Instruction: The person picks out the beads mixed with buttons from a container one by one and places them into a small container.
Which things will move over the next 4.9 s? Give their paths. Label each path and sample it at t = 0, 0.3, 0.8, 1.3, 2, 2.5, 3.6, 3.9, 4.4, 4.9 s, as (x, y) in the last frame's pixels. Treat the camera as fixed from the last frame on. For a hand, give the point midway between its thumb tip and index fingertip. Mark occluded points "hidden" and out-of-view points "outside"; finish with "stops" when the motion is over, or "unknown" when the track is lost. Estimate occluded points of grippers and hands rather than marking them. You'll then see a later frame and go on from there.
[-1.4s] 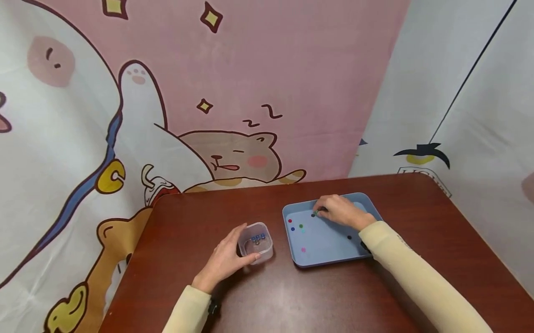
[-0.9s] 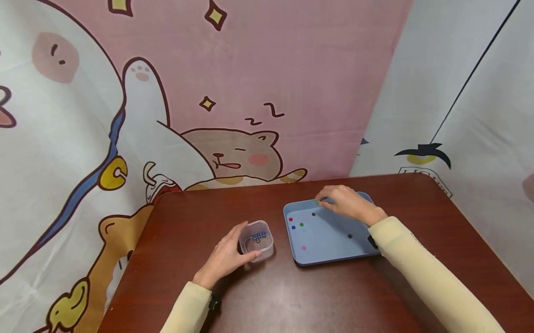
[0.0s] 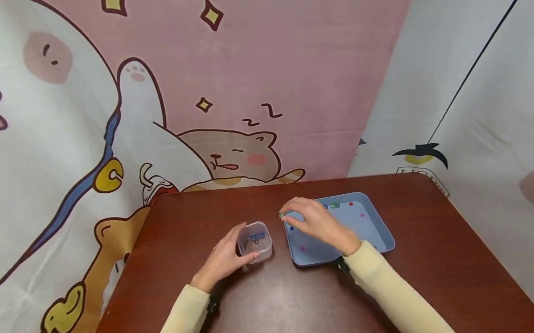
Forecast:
green glass bead: (281, 216) (269, 227) (265, 239) (261, 241) stops
right hand: (288, 219) (274, 231) (269, 242) (275, 238) (312, 215) (328, 204) (332, 206) (331, 206) (331, 209) (331, 212)

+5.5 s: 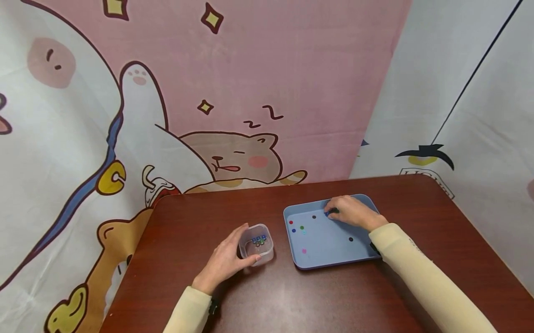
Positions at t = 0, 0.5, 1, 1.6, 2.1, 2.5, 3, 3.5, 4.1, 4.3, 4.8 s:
blue glass bead: (327, 213) (327, 213) (321, 207) (302, 205) (280, 218) (269, 228) (264, 237) (260, 248) stops
right hand: (333, 215) (333, 215) (328, 209) (308, 208) (287, 221) (274, 232) (268, 240) (268, 241) (281, 231) (292, 225) (324, 208)

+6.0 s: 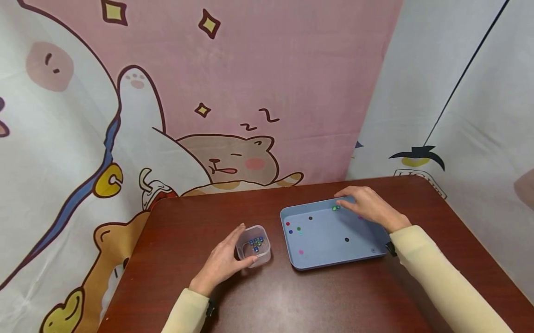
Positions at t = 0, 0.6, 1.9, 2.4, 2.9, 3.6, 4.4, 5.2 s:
dark green glass bead: (339, 207) (339, 207) (331, 208) (330, 209) (329, 208) (322, 198) (295, 211) (264, 233)
right hand: (343, 201) (341, 205) (338, 213) (337, 213) (336, 210) (328, 200) (300, 214) (270, 236)

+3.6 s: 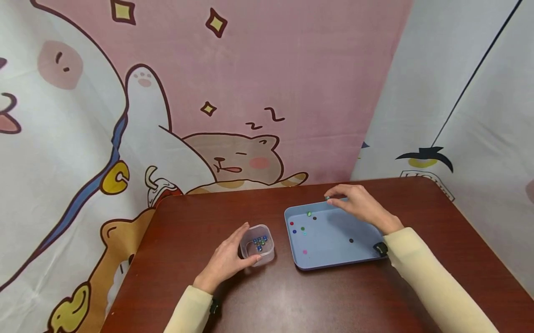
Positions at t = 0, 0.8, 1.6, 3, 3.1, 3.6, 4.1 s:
dark green glass bead: (327, 198) (299, 211) (268, 233) (268, 244) stops
right hand: (333, 200) (305, 214) (274, 235) (271, 242) (274, 240) (300, 226) (316, 218)

